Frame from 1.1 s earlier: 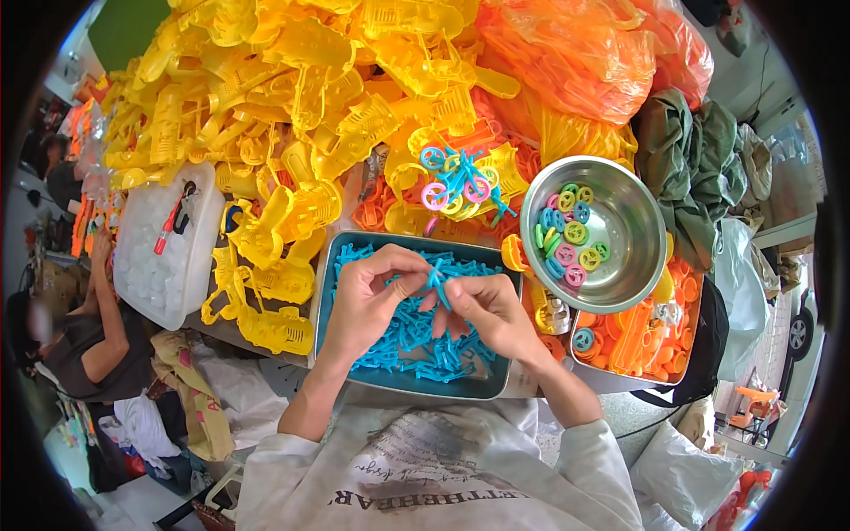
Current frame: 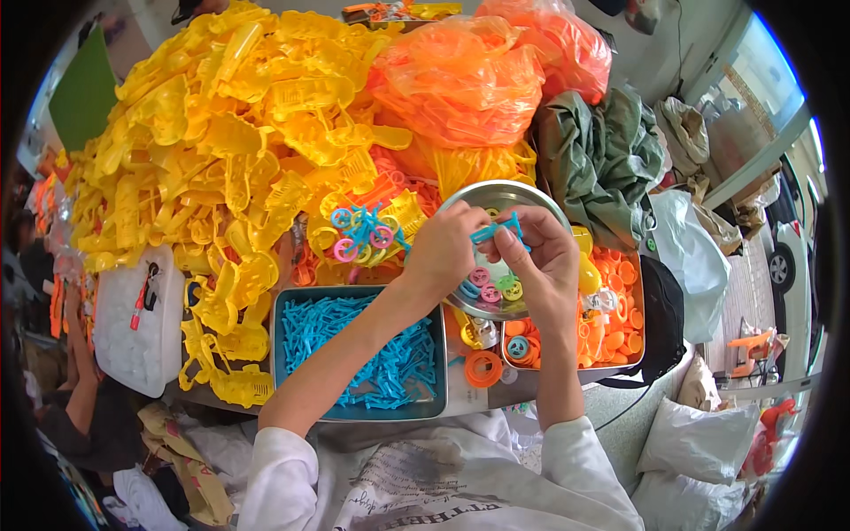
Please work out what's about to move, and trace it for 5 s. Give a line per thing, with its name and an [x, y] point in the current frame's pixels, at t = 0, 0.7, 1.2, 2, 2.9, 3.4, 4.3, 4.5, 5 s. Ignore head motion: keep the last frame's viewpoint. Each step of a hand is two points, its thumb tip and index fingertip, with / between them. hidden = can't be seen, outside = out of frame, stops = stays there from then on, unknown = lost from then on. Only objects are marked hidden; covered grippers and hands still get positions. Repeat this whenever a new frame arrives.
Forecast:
blue plastic axle frame: [503, 228] [381, 276] [383, 275] [381, 270] [382, 267] [362, 271] [360, 282] stops
small yellow plastic wheel: hidden [350, 293] [344, 282] [346, 279] [350, 267] [328, 273] [334, 281] stops
left hand: [474, 231]/[478, 228] [335, 283]/[350, 276] [329, 275]/[340, 269] [341, 283]/[337, 272] [347, 277]/[342, 270] [321, 276]/[321, 269] [320, 281]/[327, 269] [325, 283]/[326, 270] [322, 286]/[324, 282]
right hand: [499, 235]/[494, 216] [372, 293]/[367, 276] [370, 292]/[373, 285] [364, 279]/[368, 281] [368, 266]/[359, 272] [346, 287]/[347, 285] [351, 286]/[360, 284] [353, 285]/[361, 290] [348, 289]/[355, 298]

